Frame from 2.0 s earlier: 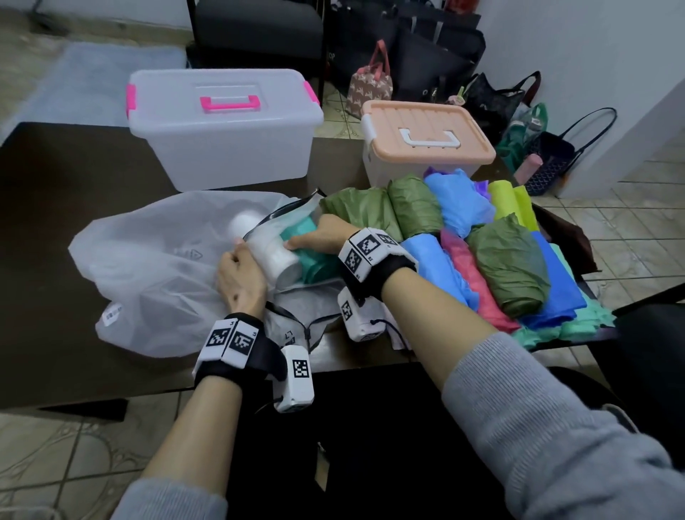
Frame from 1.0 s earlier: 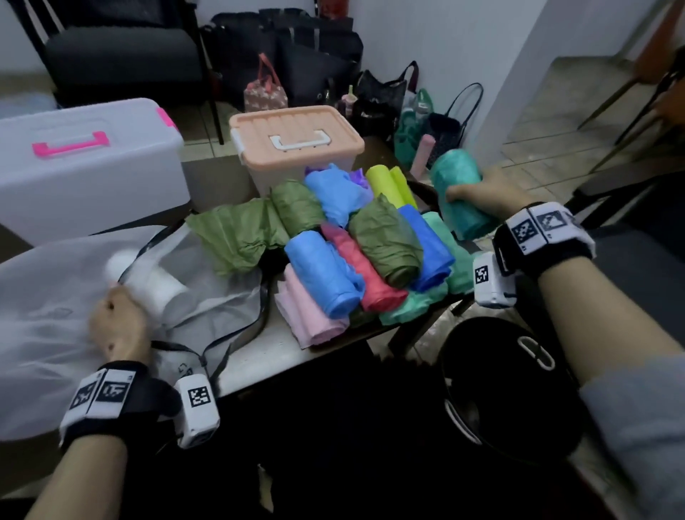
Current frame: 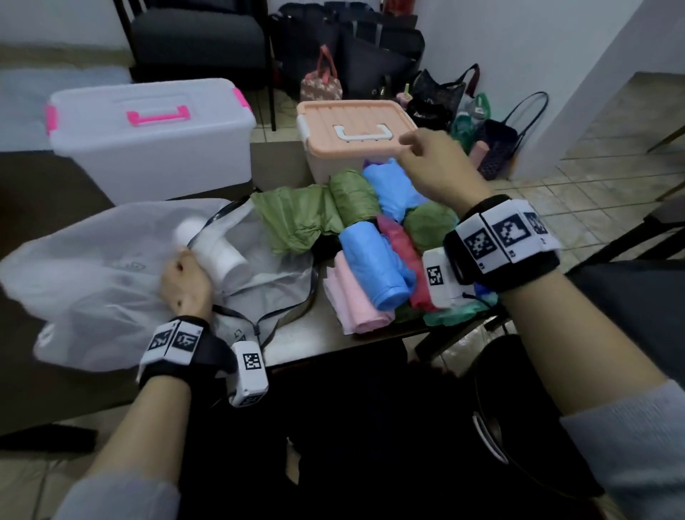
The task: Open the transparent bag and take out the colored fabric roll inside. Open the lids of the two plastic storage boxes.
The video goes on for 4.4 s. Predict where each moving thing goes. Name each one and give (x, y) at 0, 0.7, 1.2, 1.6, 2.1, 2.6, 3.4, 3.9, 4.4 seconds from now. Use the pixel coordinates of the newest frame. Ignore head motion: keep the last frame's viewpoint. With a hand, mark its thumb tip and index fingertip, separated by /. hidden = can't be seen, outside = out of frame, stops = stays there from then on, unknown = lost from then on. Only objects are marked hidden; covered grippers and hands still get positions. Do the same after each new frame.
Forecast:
translucent drawstring bag: (134, 281) (119, 281) (143, 275) (147, 273) (149, 274) (132, 301) (45, 293) (40, 290) outside
teal fabric roll: (483, 227) (457, 198) stops
white fabric roll: (212, 252) (215, 250) (370, 149) (429, 163) (429, 181) (418, 176) stops
left hand: (178, 250)/(189, 263) (182, 248)/(195, 260) (185, 243)/(206, 269) (187, 241)/(204, 265) (188, 241)/(207, 267) (229, 408)/(185, 305) (7, 297)/(32, 318) outside (118, 289)/(56, 259)
right hand: (391, 151)/(394, 145) (219, 273)/(224, 271) (375, 169)/(379, 166) (434, 188)/(466, 166) (421, 176)/(449, 167) (286, 195)/(268, 180) (114, 225)/(137, 204) (68, 311)/(53, 283) (112, 194)/(104, 177)

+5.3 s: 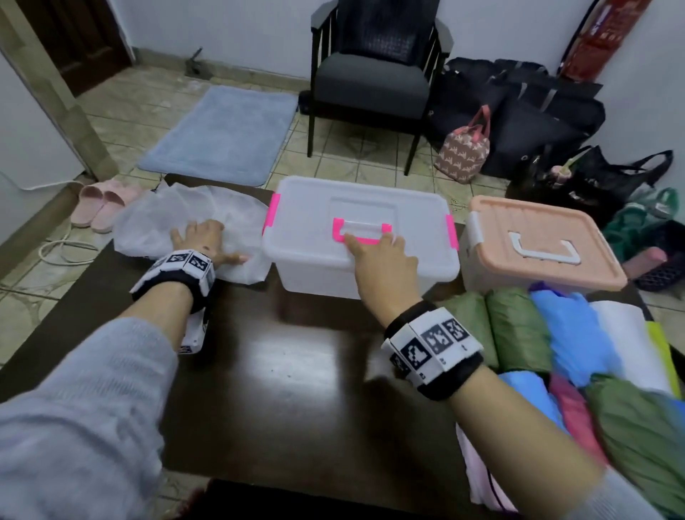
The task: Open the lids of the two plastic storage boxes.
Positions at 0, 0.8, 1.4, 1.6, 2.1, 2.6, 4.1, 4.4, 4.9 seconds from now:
translucent drawstring bag: (187, 223) (168, 216) stops
large clear box with pink latches: (359, 257) (358, 278) (355, 280) (356, 280) (351, 289) (347, 295) (355, 293) stops
clear lid with pink handle: (361, 227) (360, 247) (358, 252) (357, 253) (352, 258) (349, 265) (301, 211) (327, 211) (327, 211)
left hand: (246, 258)/(218, 228) (281, 204)/(274, 228) (260, 232)/(262, 226) (253, 226)/(257, 224) (256, 244)/(269, 225) (247, 250)/(262, 227) (237, 234)/(229, 235) (240, 235)/(233, 235) (390, 120)/(377, 124)
right hand: (377, 260)/(349, 227) (447, 232)/(448, 247) (462, 243)/(463, 235) (339, 306)/(341, 250) (350, 293)/(341, 276) (343, 310)/(328, 276) (302, 188)/(315, 183) (327, 168)/(331, 169) (534, 194)/(532, 199)

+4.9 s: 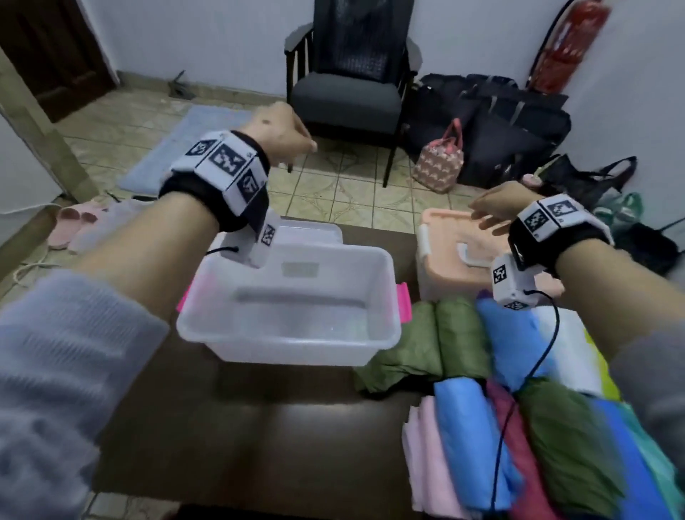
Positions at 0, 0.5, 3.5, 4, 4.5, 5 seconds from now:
large clear box with pink latches: (291, 300) (291, 300) (291, 300) (291, 300) (291, 300) (310, 300)
peach lid with white handle: (476, 249) (491, 251) hidden (556, 283) stops
small clear box with white latches: (460, 287) (489, 293) hidden (448, 256) stops
left hand: (322, 144)/(315, 147) (431, 230)/(417, 234) unknown
right hand: (473, 207)/(475, 211) (552, 241)/(559, 254) unknown

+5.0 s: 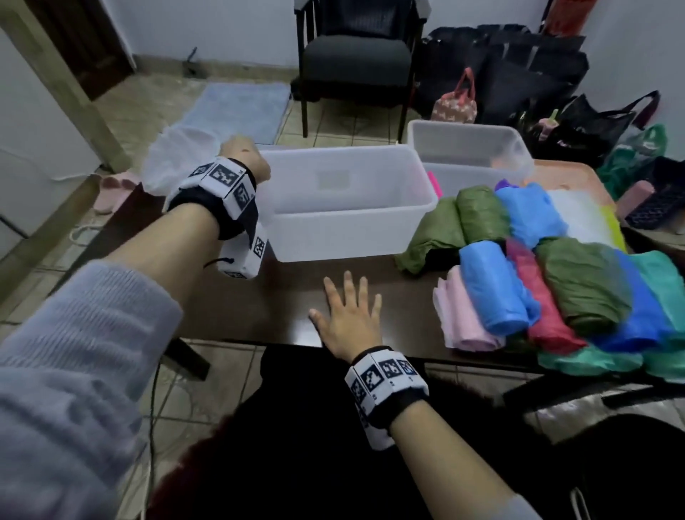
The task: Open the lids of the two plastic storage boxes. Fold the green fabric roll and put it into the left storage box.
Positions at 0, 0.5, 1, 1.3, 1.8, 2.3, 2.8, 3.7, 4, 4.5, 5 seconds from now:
large clear box with pink latches: (342, 202) (286, 172) (220, 217) (174, 231) (204, 239) (192, 232) stops
loose olive green fabric roll: (433, 236) (433, 236) (433, 236) (433, 236) (433, 236) (433, 236) (433, 236) (405, 235) (402, 231) (398, 244) (398, 245)
small olive green fabric roll: (483, 214) (483, 214) (483, 214) (483, 214) (483, 214) (483, 214) (474, 203) (478, 205) (478, 205) (478, 205) (440, 214)
left hand: (265, 175)/(247, 169) (220, 216)/(213, 218) (182, 243)/(176, 259) (122, 251)/(114, 267) (142, 269)/(150, 300) (364, 305)/(345, 282) (360, 312)/(334, 281) stops
right hand: (312, 309)/(328, 277) (313, 307)/(327, 275) (321, 292)/(336, 266) (321, 292)/(336, 266) (320, 292)/(335, 267) (400, 243)/(394, 234) (468, 222)/(477, 215) (436, 217)/(441, 214) (435, 218)/(439, 219) (428, 224)/(438, 222) (459, 221)/(450, 220)

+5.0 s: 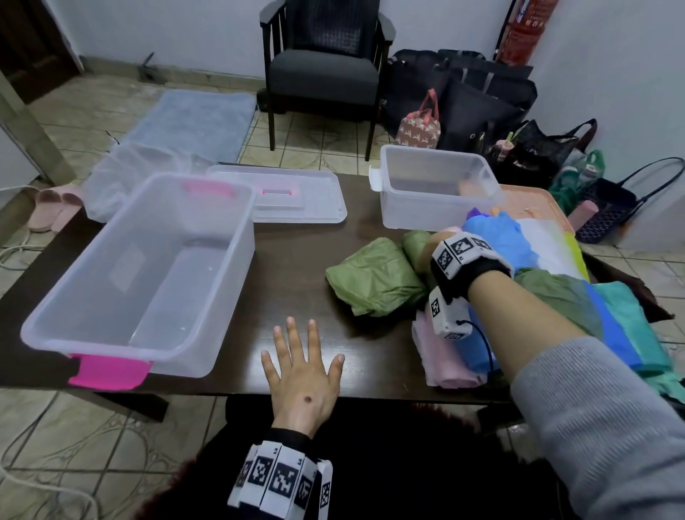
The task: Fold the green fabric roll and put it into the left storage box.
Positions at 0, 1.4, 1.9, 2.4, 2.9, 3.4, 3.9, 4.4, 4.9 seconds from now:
loose olive green fabric roll: (375, 277) (326, 287) (323, 295) (343, 282) (348, 265) (351, 263) (335, 277) (335, 290) (332, 282)
small olive green fabric roll: (417, 247) (407, 249) (410, 266) stops
left hand: (338, 352)/(308, 318) (324, 315)/(319, 319) (342, 312)/(318, 318) (336, 239)/(337, 234) (320, 165)/(332, 163) (340, 159)/(303, 126) (357, 302)/(347, 266) (352, 309)/(349, 267) (340, 300)/(339, 296)
right hand: (436, 253)/(427, 251) (407, 271)/(401, 263) (361, 343)/(344, 314) (351, 372)/(335, 332) (358, 395)/(344, 359) (351, 384)/(338, 350) (345, 375)/(329, 337) (331, 400)/(325, 357) (327, 374)/(339, 348)

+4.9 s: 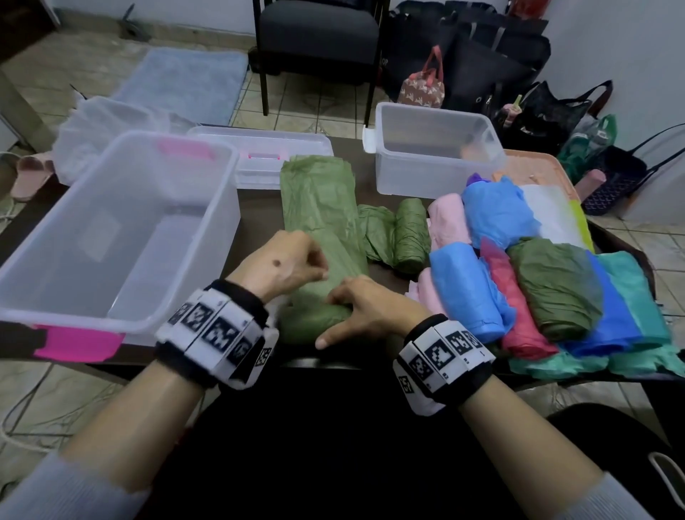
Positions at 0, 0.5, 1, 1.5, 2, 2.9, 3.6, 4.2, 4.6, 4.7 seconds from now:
loose olive green fabric roll: (321, 252) (319, 249) (322, 243) (325, 246) (324, 244) (332, 266) (322, 257) (311, 286) (316, 274) (314, 269)
left hand: (328, 270)/(327, 266) (307, 326)/(321, 287) (319, 322)/(320, 274) (319, 297)/(320, 288) (315, 312)/(321, 271) (317, 293)/(314, 284) (305, 313)/(311, 276) (297, 332)/(303, 297) (306, 284)/(306, 275) (306, 279)/(305, 278)
right hand: (314, 345)/(328, 319) (314, 313)/(335, 287) (327, 311)/(328, 275) (335, 317)/(331, 297) (328, 301)/(325, 263) (334, 345)/(336, 296) (318, 313)/(329, 269) (305, 331)/(315, 297) (313, 290)/(322, 269) (314, 284)/(321, 272)

